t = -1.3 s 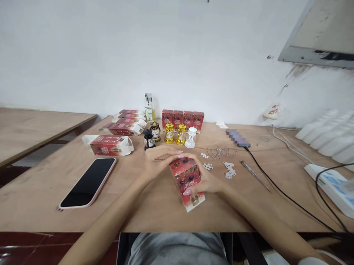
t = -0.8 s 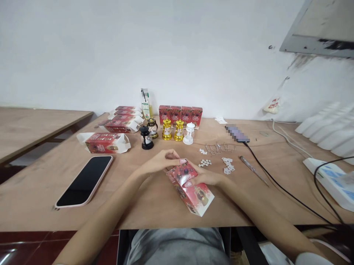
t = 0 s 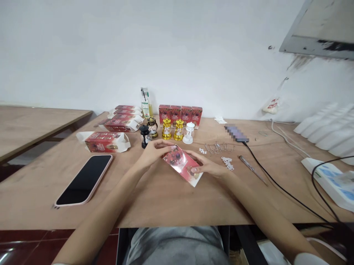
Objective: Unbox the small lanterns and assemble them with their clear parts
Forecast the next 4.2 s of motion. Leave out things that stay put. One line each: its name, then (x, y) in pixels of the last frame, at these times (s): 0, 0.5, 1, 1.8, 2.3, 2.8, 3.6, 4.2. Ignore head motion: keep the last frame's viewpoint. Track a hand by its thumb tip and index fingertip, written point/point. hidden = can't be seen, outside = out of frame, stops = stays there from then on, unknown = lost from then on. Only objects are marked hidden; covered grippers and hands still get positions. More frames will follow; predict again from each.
red lantern box: (183, 164) (182, 156) (182, 153) (183, 150) (178, 154) (180, 152) (203, 136) (201, 142)
left hand: (178, 148)/(174, 147) (169, 140)/(173, 135) (155, 130)/(155, 142) (167, 149)/(173, 146) (169, 153)/(169, 152) (169, 152)/(168, 147) (170, 142)/(162, 136) (191, 161)/(190, 149)
right hand: (190, 172)/(180, 152) (186, 173)/(188, 144) (187, 167)/(182, 158) (191, 160)/(181, 156) (187, 162)/(177, 159) (188, 161)/(180, 156) (200, 147)/(204, 135) (204, 145)/(197, 141)

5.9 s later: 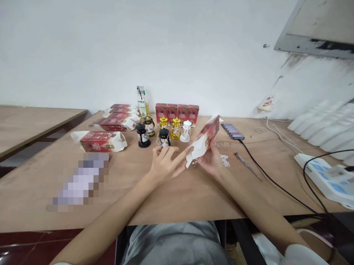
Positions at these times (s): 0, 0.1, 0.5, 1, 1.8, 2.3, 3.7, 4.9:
red lantern box: (205, 140) (201, 144) (181, 164) (88, 144) (101, 137) (102, 129) stops
small black lantern: (164, 138) (164, 138) (164, 138) (164, 138) (164, 138) (164, 138) (178, 155) (179, 155)
thin wire lantern handle: hidden hidden hidden hidden hidden hidden (186, 152) (195, 156)
left hand: (184, 160)/(189, 148) (183, 159)/(190, 150) (183, 177)/(191, 175) (98, 155)/(100, 139) (109, 147)/(105, 128) (162, 161)/(152, 145) (178, 162)/(174, 150) (172, 150)/(169, 150)

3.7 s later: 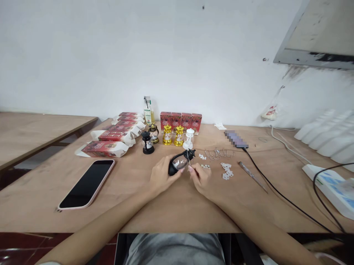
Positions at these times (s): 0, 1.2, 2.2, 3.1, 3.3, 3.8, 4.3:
small black lantern: (180, 162) (181, 163) (162, 158) (175, 167) (175, 168) (177, 170) (175, 166)
thin wire lantern handle: (189, 160) (197, 164) (233, 155) hidden hidden hidden hidden
left hand: (181, 169)/(177, 157) (175, 157)/(172, 157) (157, 146)/(158, 147) (179, 170)/(181, 155) (179, 171)/(181, 162) (178, 172)/(180, 167) (173, 170)/(176, 163)
right hand: (190, 169)/(190, 175) (196, 154)/(195, 163) (233, 155)/(235, 156) (176, 174)/(179, 160) (177, 174)/(180, 170) (179, 172)/(177, 174) (198, 152)/(198, 155)

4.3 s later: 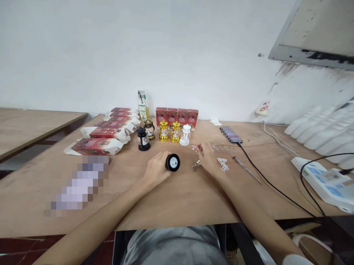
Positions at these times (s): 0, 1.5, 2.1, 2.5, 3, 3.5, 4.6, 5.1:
white battery cover: (174, 163) (175, 167) (180, 202) hidden hidden hidden hidden hidden
right hand: (195, 148)/(194, 150) (171, 178)/(177, 163) (173, 177)/(178, 172) (173, 174)/(177, 168) (155, 236)/(157, 233) outside outside (171, 177)/(175, 166)

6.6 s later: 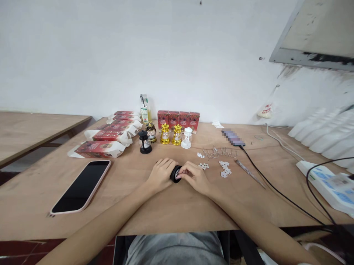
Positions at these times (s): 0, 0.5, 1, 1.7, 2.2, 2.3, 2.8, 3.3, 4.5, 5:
small black lantern: (175, 174) (175, 173) (176, 172) (177, 170) (186, 160) (187, 159) (183, 151) (172, 141) (156, 141) (156, 141)
left hand: (178, 174)/(178, 169) (177, 173)/(178, 168) (177, 173)/(178, 168) (177, 171)/(178, 167) (185, 162)/(185, 157) (186, 161)/(185, 156) (188, 152)/(187, 153) (178, 149)/(182, 149) (177, 165)/(176, 154) (177, 165)/(176, 154)
right hand: (178, 175)/(180, 177) (178, 174)/(180, 175) (179, 173)/(180, 177) (173, 185)/(179, 173) (187, 164)/(190, 165) (187, 163)/(191, 165) (191, 163)/(192, 161) (186, 168)/(187, 161) (195, 123)/(194, 115) (198, 124)/(200, 119)

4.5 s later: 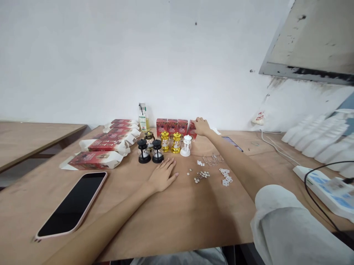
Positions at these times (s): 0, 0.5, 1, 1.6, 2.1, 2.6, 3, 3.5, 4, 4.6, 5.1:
red lantern box: (192, 129) (195, 129) (193, 129) (216, 119) (177, 164) (173, 162) (174, 165) (176, 166) (181, 172) (161, 158) (137, 155)
small red lantern: hidden hidden hidden hidden hidden hidden hidden hidden hidden (194, 148) (182, 156)
right hand: (194, 130)/(192, 122) (197, 132)/(199, 127) (192, 128)/(196, 121) (218, 119)/(229, 110) (195, 163)/(193, 148) (202, 162)/(192, 155) (199, 161)/(196, 166) (191, 166)/(188, 165) (192, 167)/(191, 164) (195, 145)/(196, 146) (186, 142)/(186, 146)

